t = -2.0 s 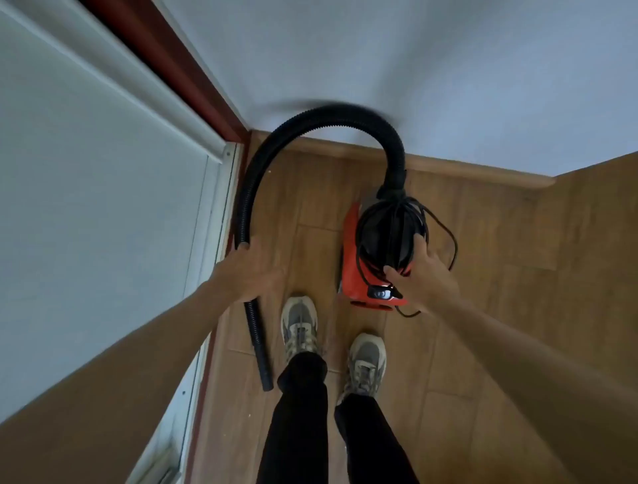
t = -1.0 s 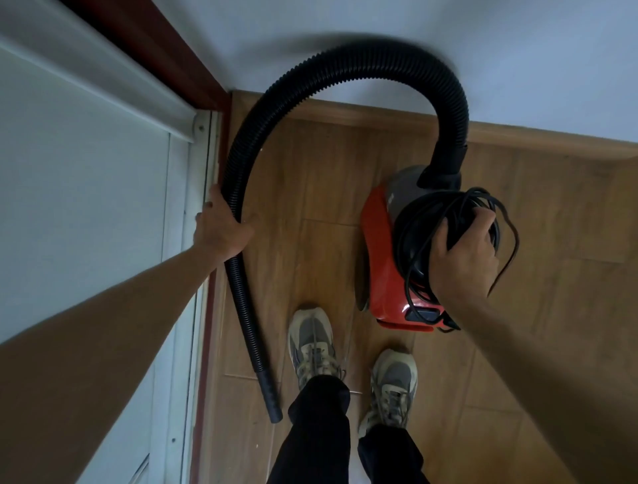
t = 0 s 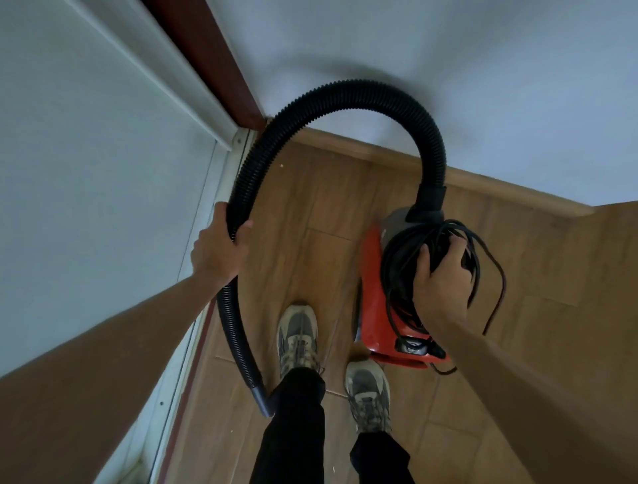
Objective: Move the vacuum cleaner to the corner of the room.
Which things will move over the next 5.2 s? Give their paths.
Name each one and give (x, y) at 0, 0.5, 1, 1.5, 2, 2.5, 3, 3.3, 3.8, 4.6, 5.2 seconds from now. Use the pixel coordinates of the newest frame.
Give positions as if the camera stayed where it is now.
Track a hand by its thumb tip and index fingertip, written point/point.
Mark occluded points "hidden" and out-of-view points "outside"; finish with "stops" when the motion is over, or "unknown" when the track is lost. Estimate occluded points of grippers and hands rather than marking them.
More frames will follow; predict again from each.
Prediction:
red and black vacuum cleaner with hose: (414, 287) (459, 286) (435, 318) outside hidden hidden hidden hidden hidden hidden hidden
black power plug with cord: (437, 349) (514, 360) (529, 412) outside hidden hidden hidden hidden hidden hidden hidden
left hand: (249, 220)/(235, 213) (210, 234)/(189, 233) (126, 321)/(97, 330) outside unknown
right hand: (428, 245)/(444, 237) (472, 218)/(498, 199) (432, 233)/(461, 197) (406, 416)/(449, 329) unknown

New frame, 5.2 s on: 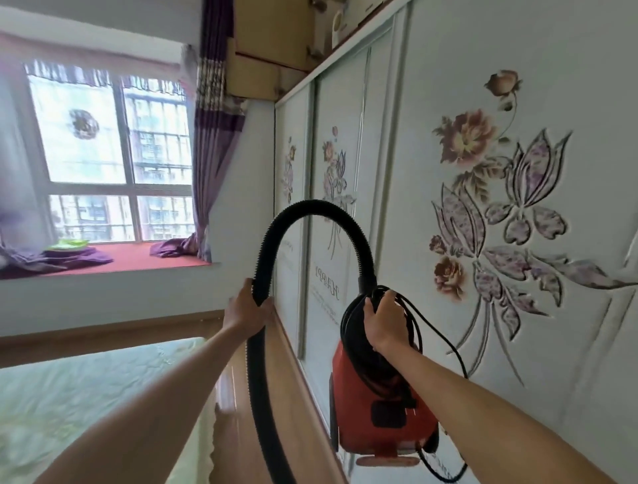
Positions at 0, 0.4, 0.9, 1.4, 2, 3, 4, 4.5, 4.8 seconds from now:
red and black vacuum cleaner with hose: (381, 381) (345, 347) (305, 296) (289, 275) (276, 255) (251, 232) (235, 224) (200, 223) (178, 222)
black power plug with cord: (409, 399) (370, 357) (324, 305) (304, 282) (289, 259) (261, 237) (244, 226) (208, 225) (186, 224)
left hand: (272, 297)/(258, 284) (252, 283)/(240, 271) (233, 254)/(224, 245) (222, 247)/(213, 240) (219, 237)/(209, 233) (205, 217)/(200, 213) (192, 217)/(185, 215) (154, 216)/(147, 216) (132, 216)/(124, 216)
right hand: (368, 296)/(385, 296) (336, 278)/(346, 281) (299, 248)/(310, 251) (282, 237)/(291, 239) (266, 227)/(272, 229) (245, 212)/(250, 215) (225, 209)/(229, 211) (186, 209)/(190, 209) (162, 208)/(166, 208)

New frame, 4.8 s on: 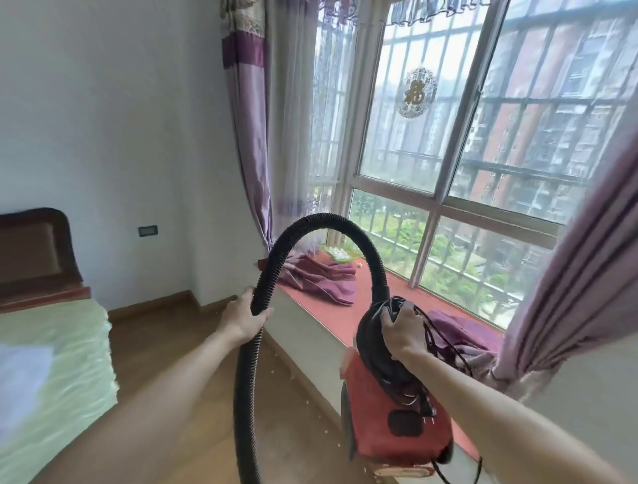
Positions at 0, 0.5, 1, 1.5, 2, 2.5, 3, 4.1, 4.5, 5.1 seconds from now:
red and black vacuum cleaner with hose: (395, 391) (297, 308) (247, 261) (208, 244) (194, 238) (223, 232) (260, 235) (251, 286) (246, 312) (243, 363)
black power plug with cord: (426, 408) (321, 321) (265, 276) (227, 260) (211, 252) (233, 245) (266, 247) (243, 299) (236, 327) (231, 383)
left hand: (272, 310)/(261, 300) (200, 281)/(188, 276) (167, 259)/(157, 257) (143, 246)/(136, 243) (147, 241)/(140, 240) (183, 230)/(177, 227) (228, 229)/(225, 226) (253, 268)/(258, 264) (244, 293)/(250, 287) (233, 338)/(238, 332)
right hand: (384, 309)/(398, 311) (290, 268)/(298, 270) (238, 242)/(245, 244) (206, 233)/(212, 236) (201, 231)/(207, 233) (231, 228)/(235, 231) (270, 232)/(276, 236) (274, 288)/(281, 295) (266, 316)/(269, 320) (258, 366)/(261, 371)

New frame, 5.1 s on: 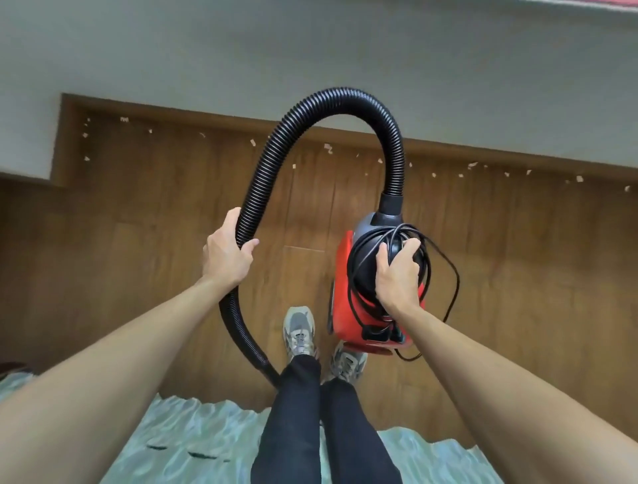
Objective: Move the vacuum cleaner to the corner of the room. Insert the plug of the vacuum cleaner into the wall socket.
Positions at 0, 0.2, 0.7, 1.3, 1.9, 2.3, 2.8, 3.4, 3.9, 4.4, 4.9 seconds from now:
red and black vacuum cleaner with hose: (379, 287) (369, 298) (363, 299) (364, 293) (358, 295) stops
black power plug with cord: (397, 334) (381, 338) (371, 335) (368, 332) stops
left hand: (253, 237)/(242, 210) (262, 248)/(254, 224) (275, 259)/(270, 242) (284, 259)/(276, 249) (280, 248)/(261, 228) (298, 212)/(280, 159) unknown
right hand: (383, 243)/(396, 243) (371, 258)/(384, 258) (368, 268)/(378, 267) (369, 276)/(379, 275) (364, 285)/(379, 274) (368, 235)/(385, 189) unknown

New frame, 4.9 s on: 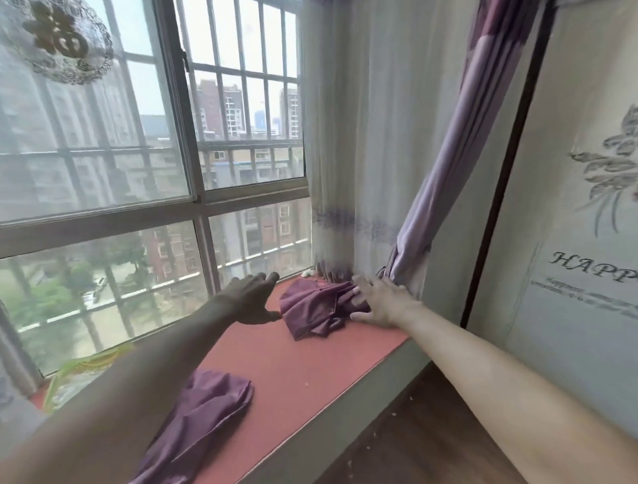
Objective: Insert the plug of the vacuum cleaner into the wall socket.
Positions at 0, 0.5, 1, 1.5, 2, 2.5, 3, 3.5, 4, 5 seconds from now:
left hand: (284, 313)/(275, 275) (299, 333)/(293, 298) (364, 368)/(362, 319) (392, 430)/(388, 382) outside outside outside outside outside outside
right hand: (350, 315)/(356, 277) (378, 333)/(389, 285) (447, 394)/(463, 344) (476, 476)/(491, 428) outside outside outside outside outside outside

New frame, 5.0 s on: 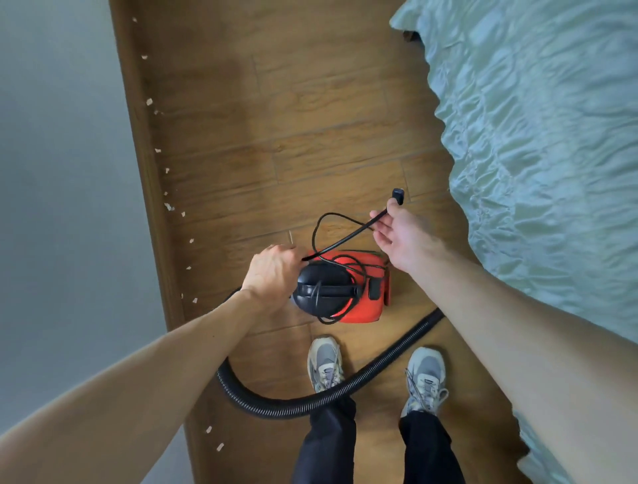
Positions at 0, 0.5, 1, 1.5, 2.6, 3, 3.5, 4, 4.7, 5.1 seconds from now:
black power plug with cord: (398, 197) outside hidden hidden hidden hidden hidden hidden hidden hidden
left hand: (305, 254)/(304, 255) (415, 210)/(408, 216) unknown
right hand: (389, 202)/(382, 209) (604, 7)/(597, 24) unknown

